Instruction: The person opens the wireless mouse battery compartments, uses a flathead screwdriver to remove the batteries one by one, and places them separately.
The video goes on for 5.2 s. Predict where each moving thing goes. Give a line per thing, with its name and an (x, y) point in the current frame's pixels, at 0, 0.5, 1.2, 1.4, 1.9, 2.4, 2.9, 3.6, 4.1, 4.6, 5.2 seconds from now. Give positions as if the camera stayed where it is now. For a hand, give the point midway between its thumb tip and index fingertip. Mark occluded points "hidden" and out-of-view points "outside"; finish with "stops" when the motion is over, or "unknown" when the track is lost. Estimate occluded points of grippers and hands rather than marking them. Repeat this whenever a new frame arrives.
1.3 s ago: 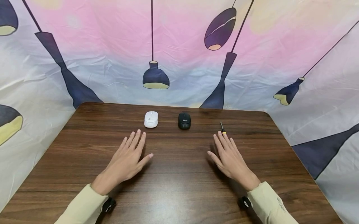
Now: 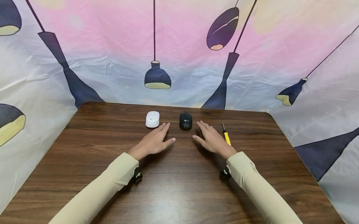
black wireless mouse: (186, 121) (186, 121) (187, 121) (187, 121) (186, 122) (184, 124) (183, 127) (182, 131) (181, 134) (181, 136) (181, 139)
left hand: (168, 131) (173, 124) (179, 121) stops
right hand: (191, 129) (187, 123) (183, 121) (183, 121) (183, 122) (182, 125) (181, 128) (180, 132) (179, 135) (179, 138) unknown

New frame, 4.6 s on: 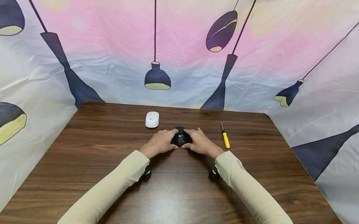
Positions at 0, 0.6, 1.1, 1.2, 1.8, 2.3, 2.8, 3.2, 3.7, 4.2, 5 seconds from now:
left hand: (174, 139) (173, 141) (172, 141) (172, 141) (172, 141) (173, 138) (174, 135) (173, 131) stops

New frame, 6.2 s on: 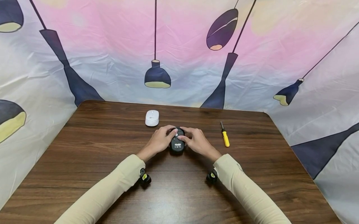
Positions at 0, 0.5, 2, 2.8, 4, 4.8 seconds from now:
black battery cover: (178, 131) (179, 131) (178, 130) (179, 130) (180, 127) (187, 127)
left hand: (173, 129) (173, 129) (173, 135) (172, 135) (174, 138) (175, 139)
right hand: (174, 132) (174, 132) (175, 131) (176, 132) (178, 129) (185, 127)

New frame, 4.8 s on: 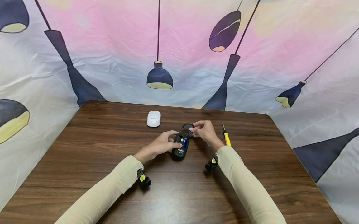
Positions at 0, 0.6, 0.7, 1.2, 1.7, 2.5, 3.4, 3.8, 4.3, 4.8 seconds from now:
black wireless mouse: (180, 146) (180, 145) (180, 145) (179, 146) (179, 144) (177, 142) (176, 142) (176, 141) stops
right hand: (186, 128) (188, 126) (188, 126) (188, 124) (187, 122) (189, 122) (208, 125) (217, 132) (221, 142) (224, 141)

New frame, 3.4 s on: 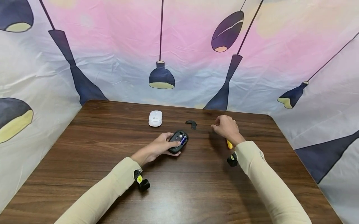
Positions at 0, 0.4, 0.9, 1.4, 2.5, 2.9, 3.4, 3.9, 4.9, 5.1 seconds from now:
yellow-handled screwdriver: (229, 142) (229, 142) (228, 136) (227, 136) (216, 125) (209, 125) (200, 126) (198, 129) (203, 132) (203, 133)
left hand: (175, 141) (175, 142) (174, 140) (174, 139) (171, 135) stops
right hand: (209, 125) (219, 132) (223, 143) (225, 141) (216, 127) (210, 124) (201, 125) (197, 128) (205, 131) (206, 131)

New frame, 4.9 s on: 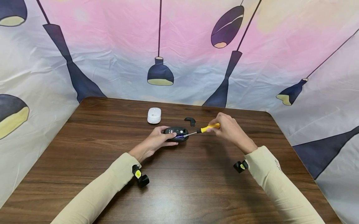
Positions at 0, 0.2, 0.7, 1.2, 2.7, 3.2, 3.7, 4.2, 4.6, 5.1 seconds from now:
yellow-handled screwdriver: (203, 130) (203, 131) (204, 132) (204, 136) (203, 139) (204, 137) (208, 134) (215, 128) (221, 129) (224, 132)
right hand: (204, 129) (205, 129) (205, 132) (205, 136) (202, 141) (203, 140) (208, 136) (215, 135) (221, 136) (222, 139)

